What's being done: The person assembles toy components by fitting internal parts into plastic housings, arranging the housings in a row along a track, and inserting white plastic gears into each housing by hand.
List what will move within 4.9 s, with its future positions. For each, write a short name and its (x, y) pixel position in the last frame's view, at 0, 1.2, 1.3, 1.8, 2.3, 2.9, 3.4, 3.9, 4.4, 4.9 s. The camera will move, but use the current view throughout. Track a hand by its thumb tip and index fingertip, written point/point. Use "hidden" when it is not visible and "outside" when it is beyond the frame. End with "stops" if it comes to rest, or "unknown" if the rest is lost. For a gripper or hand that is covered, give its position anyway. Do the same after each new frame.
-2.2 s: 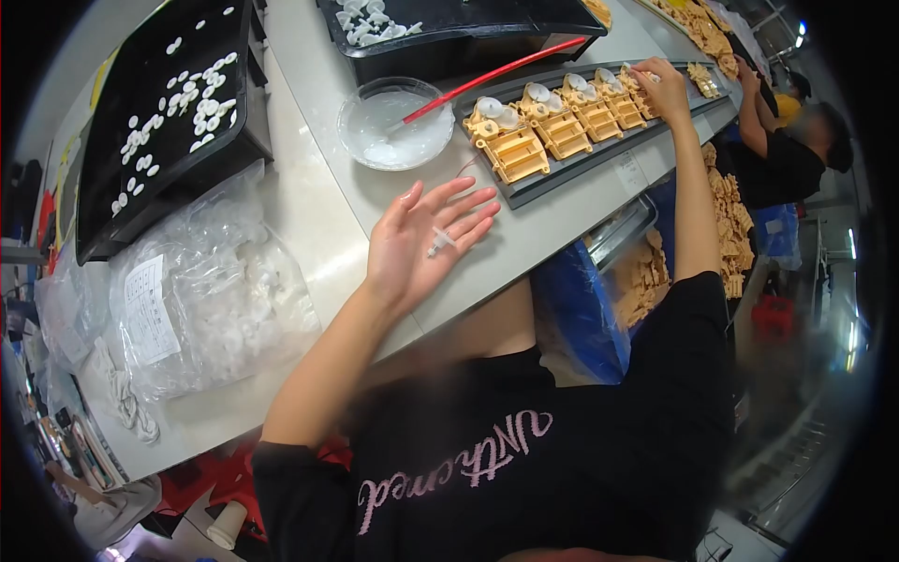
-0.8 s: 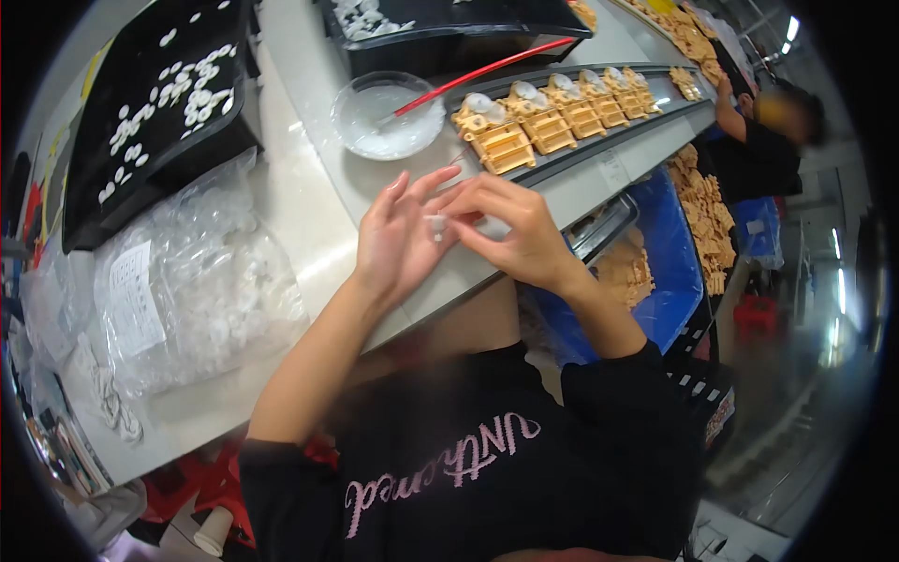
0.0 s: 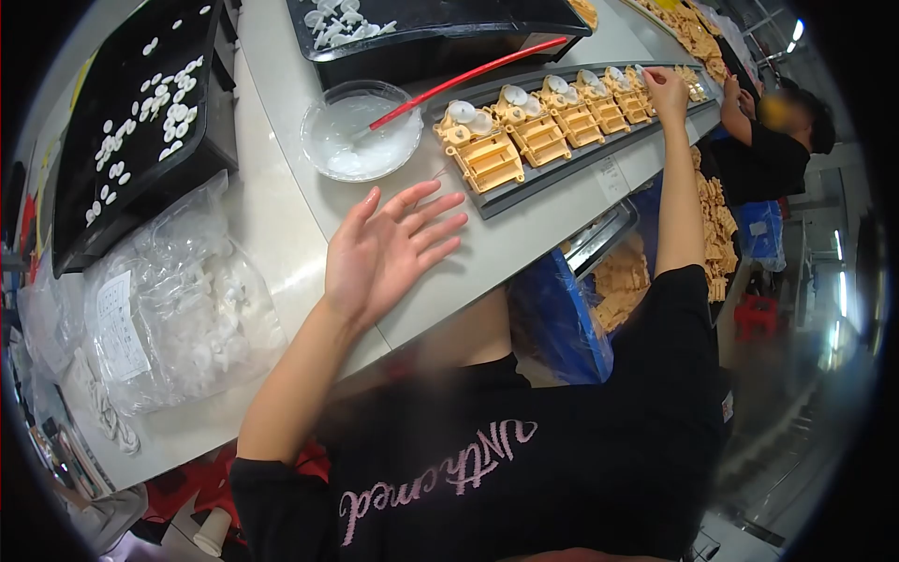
left hand: (374, 186)/(438, 186) (380, 189)/(443, 188) (380, 191)/(443, 189) (396, 217)/(446, 197) (219, 205)/(234, 162) (146, 113)/(131, 104) (143, 119)/(129, 128) (214, 111)/(200, 113) (136, 160)/(130, 160) (140, 166)/(134, 183)
right hand: (644, 72)/(648, 70) (646, 80)/(635, 68) (647, 78)/(637, 64) (633, 120)/(663, 114) (611, 129)/(641, 128) (588, 125)/(619, 116) (586, 117)/(613, 109) (586, 109)/(611, 101) (579, 117)/(599, 105) (581, 117)/(603, 106)

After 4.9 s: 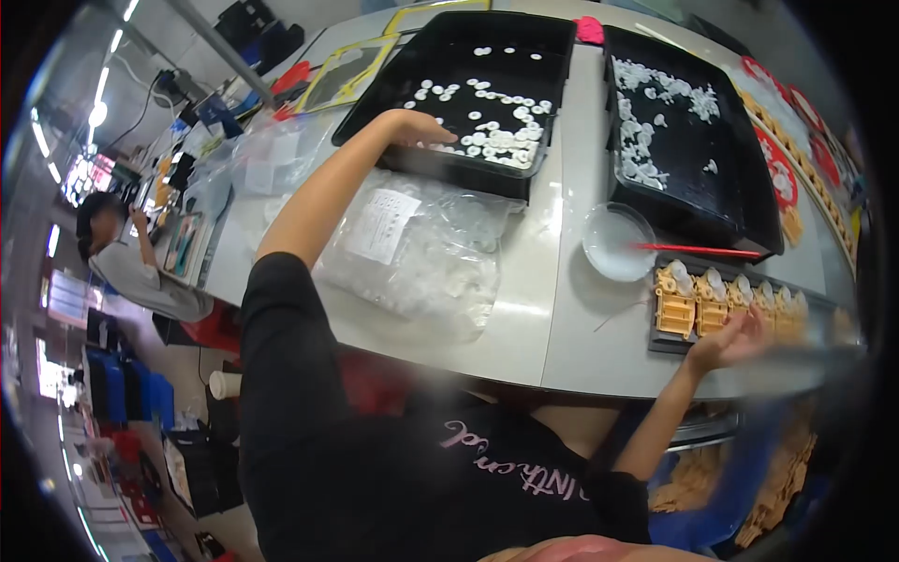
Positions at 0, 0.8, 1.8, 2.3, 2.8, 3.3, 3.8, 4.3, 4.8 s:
left hand: (457, 143)/(435, 145) (423, 141)/(401, 134) (492, 140)/(477, 146) (509, 120)/(491, 113) (519, 155)/(517, 131) (515, 173)/(515, 133) (519, 167)/(524, 140) (516, 160)/(526, 143) (514, 158)/(523, 148)

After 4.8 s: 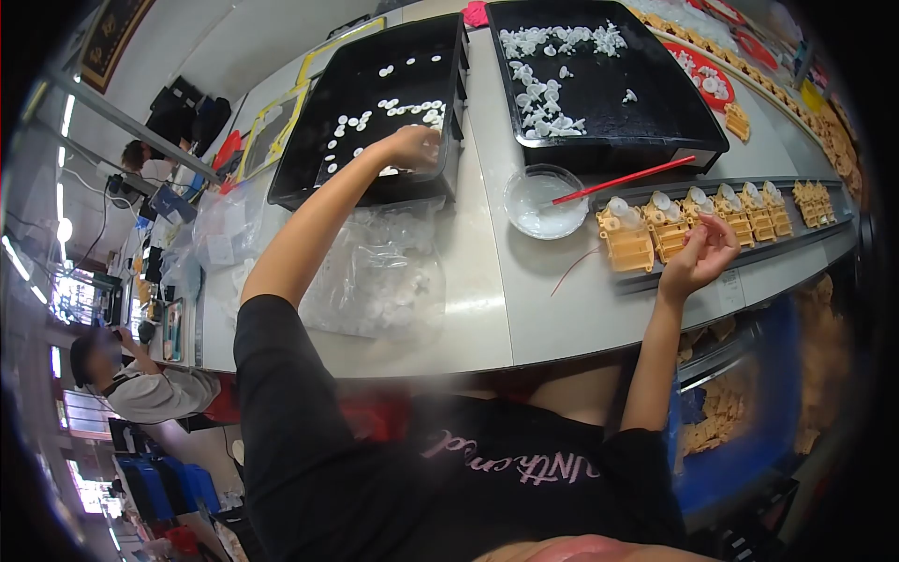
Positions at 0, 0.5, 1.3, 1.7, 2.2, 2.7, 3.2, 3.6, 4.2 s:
handful of white plastic gears: (428, 145) (407, 142) (537, 254) (543, 266) (543, 282) (540, 289) stops
white plastic gear: hidden hidden hidden (539, 278) (614, 219) (606, 206) stops
white plastic gear: hidden hidden hidden hidden (563, 273) (565, 277) (566, 279) (567, 278) (655, 202)
left hand: (426, 160)/(433, 148) (417, 126)/(422, 127) (531, 222)/(554, 221) (530, 243)/(556, 238) (536, 263)/(565, 261) (534, 269)/(569, 268) stops
right hand: (702, 227)/(714, 221) (703, 227)/(716, 221) (586, 285)/(603, 265) (551, 303)/(545, 289) (622, 231)/(620, 219) (616, 219)/(612, 207) (613, 224)/(608, 213) (589, 260)/(587, 244) (658, 212)/(659, 201)

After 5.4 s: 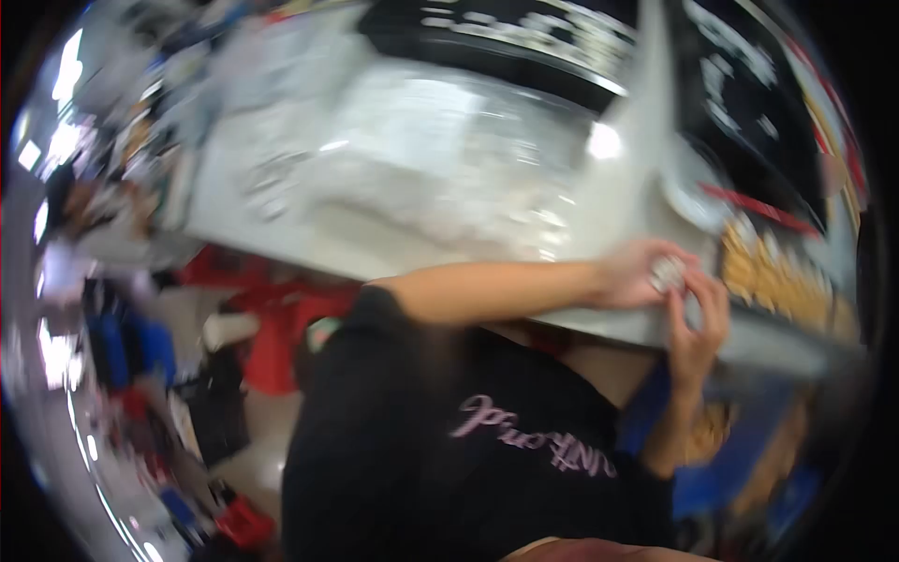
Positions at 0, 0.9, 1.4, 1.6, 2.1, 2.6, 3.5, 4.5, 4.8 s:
white plastic gear: (677, 281) hidden hidden hidden hidden hidden hidden hidden (745, 304)
right hand: (678, 290)/(688, 279) (722, 308)/(730, 303) (723, 308)/(731, 304) (723, 309)/(730, 304) (722, 309)/(730, 304) (721, 309)/(728, 304) (720, 307)/(729, 304) (716, 306)/(725, 301) (737, 312)/(746, 306)

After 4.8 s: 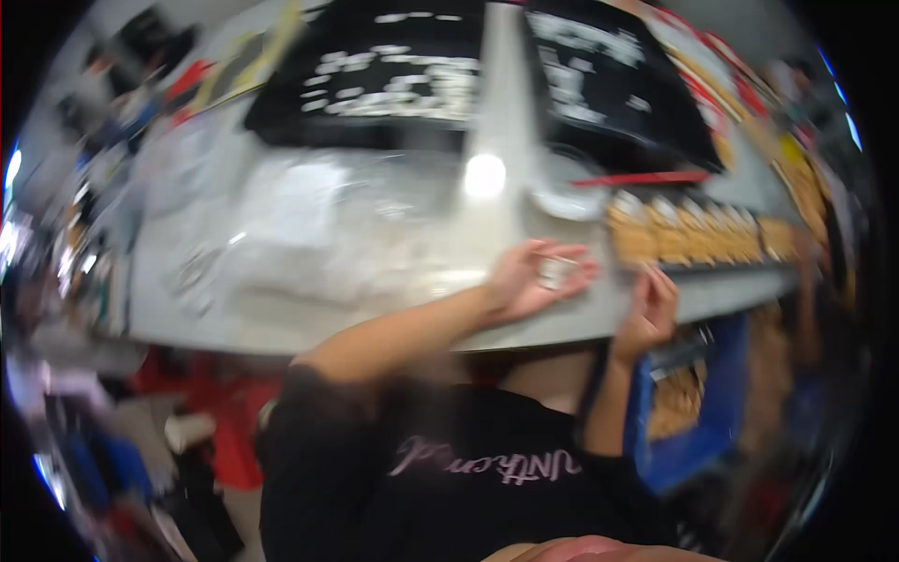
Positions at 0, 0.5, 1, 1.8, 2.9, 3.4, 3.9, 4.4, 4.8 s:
white plastic gear: (648, 267) (712, 208) (691, 205) stops
white plastic gear: hidden hidden hidden hidden (571, 269) (573, 270) (724, 212) (714, 210) (714, 209)
right hand: (643, 277)/(649, 268) (714, 218)/(716, 212) (695, 214)/(697, 205) (697, 214)/(697, 206) (605, 271)/(607, 250) (582, 282)/(585, 265) (724, 218)/(726, 208) stops

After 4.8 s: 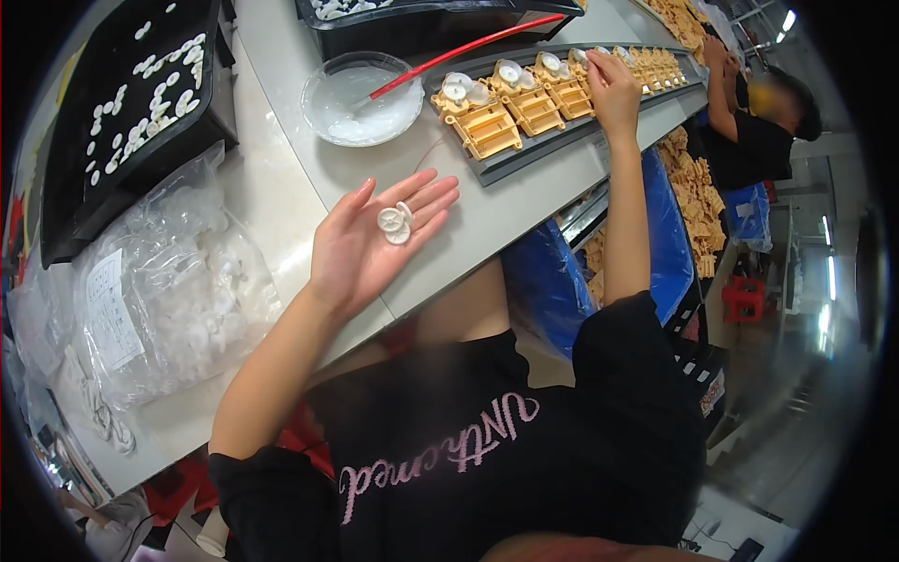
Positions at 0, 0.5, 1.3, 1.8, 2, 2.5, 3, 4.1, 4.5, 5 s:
white plastic gear: hidden hidden (409, 202) (519, 114) (616, 64) (606, 55) stops
white plastic gear: hidden hidden hidden hidden hidden hidden hidden (421, 183) (633, 58) (626, 54)
right hand: (592, 64)/(589, 54) (596, 64)/(595, 53) (423, 211)/(403, 195) (530, 129)/(531, 115) (613, 68)/(617, 65) (616, 59)/(618, 57) (615, 64)/(613, 60) (442, 194)/(440, 182) (636, 59)/(638, 57) (633, 58)/(635, 55)

